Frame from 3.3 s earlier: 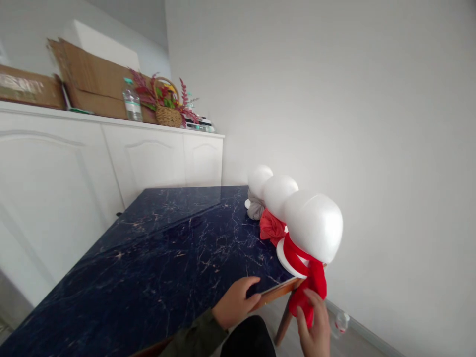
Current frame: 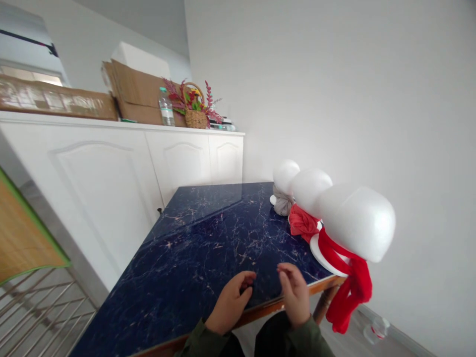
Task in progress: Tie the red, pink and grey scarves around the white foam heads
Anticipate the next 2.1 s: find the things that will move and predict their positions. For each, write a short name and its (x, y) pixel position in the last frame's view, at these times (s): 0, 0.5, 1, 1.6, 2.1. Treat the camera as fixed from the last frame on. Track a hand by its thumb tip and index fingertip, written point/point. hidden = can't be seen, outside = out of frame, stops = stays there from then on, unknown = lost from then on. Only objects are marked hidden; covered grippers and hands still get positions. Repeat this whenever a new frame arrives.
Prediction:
white foam head: (356, 224) (357, 222) (324, 227) (243, 208) (244, 207)
red scarf: (356, 275) (357, 272) (318, 290) (243, 271) (246, 278)
left hand: (250, 289)/(257, 275) (330, 267)/(325, 242) (311, 277)/(294, 242) (239, 246)/(230, 226) (243, 243)/(242, 250)

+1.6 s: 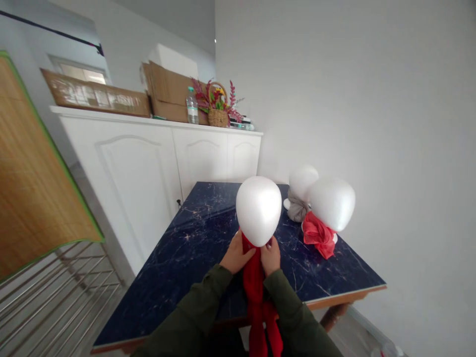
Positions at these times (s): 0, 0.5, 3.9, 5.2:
white foam head: (259, 211) (260, 211) (226, 210) (190, 186)
red scarf: (254, 273) (253, 280) (217, 262) (217, 262)
left hand: (252, 249)/(245, 228) (256, 246)/(255, 253) (242, 250)/(237, 230) (197, 225)/(172, 215)
right hand: (261, 240)/(265, 233) (257, 246)/(260, 254) (247, 264)/(246, 237) (307, 251)/(317, 242)

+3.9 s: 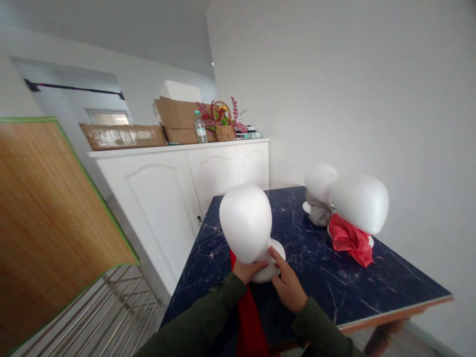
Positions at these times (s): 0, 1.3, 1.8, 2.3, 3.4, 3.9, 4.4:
white foam head: (246, 224) (208, 203) stops
white foam head: (359, 204) (359, 204) (358, 200) (361, 207) (329, 246) stops
pink scarf: (350, 239) (350, 239) (343, 230) (337, 243) (371, 278) (265, 265) (261, 270)
left hand: (268, 262)/(260, 242) (220, 240)/(196, 233) (297, 315)/(301, 297) (342, 335)/(337, 302) (277, 190)/(279, 187) (234, 204)/(242, 206) (253, 219)/(252, 213)
right hand: (276, 278)/(270, 249) (340, 259)/(349, 247) (359, 228)/(356, 232) (351, 235)/(351, 239) (365, 242)/(368, 252) unknown

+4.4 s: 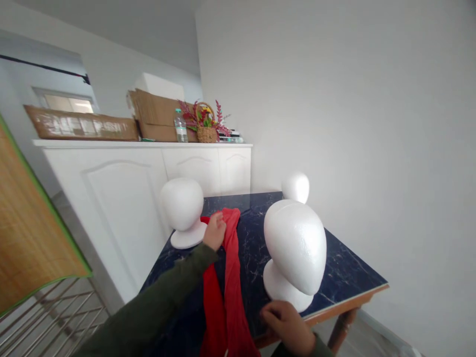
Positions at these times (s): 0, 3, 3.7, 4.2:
white foam head: (295, 187) (287, 220) (292, 231) (292, 231)
pink scarf: (233, 273) (232, 257) stops
grey scarf: hidden (286, 271) (286, 292) (271, 282)
left hand: (228, 221)/(228, 215) (279, 295)/(279, 280) (277, 275)/(283, 280) (260, 267)/(265, 263)
right hand: (265, 310)/(261, 316) (288, 270)/(288, 264) unknown

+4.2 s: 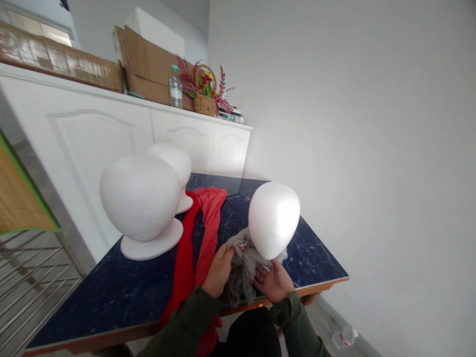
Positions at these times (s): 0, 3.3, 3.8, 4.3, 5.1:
white foam head: (274, 220) (66, 276) (61, 273) (44, 276) (44, 276)
grey scarf: (243, 264) (199, 264) stops
left hand: (235, 248)/(241, 246) (97, 322)/(96, 288) (98, 321)/(67, 295) unknown
right hand: (270, 258)/(259, 262) (142, 335)/(125, 300) (207, 311)/(198, 286) (257, 268)/(252, 265) (250, 272)/(249, 276)

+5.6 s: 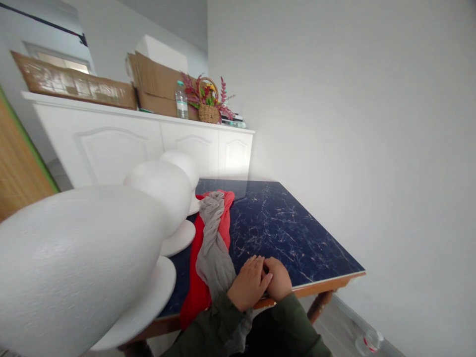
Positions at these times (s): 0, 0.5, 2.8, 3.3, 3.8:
white foam head: (80, 267) (80, 267) (282, 216) (278, 212) (278, 211)
right hand: (262, 268)/(261, 271) (262, 267)/(261, 271) (267, 248)/(268, 232) (276, 245)/(282, 233) (214, 282)/(221, 265)

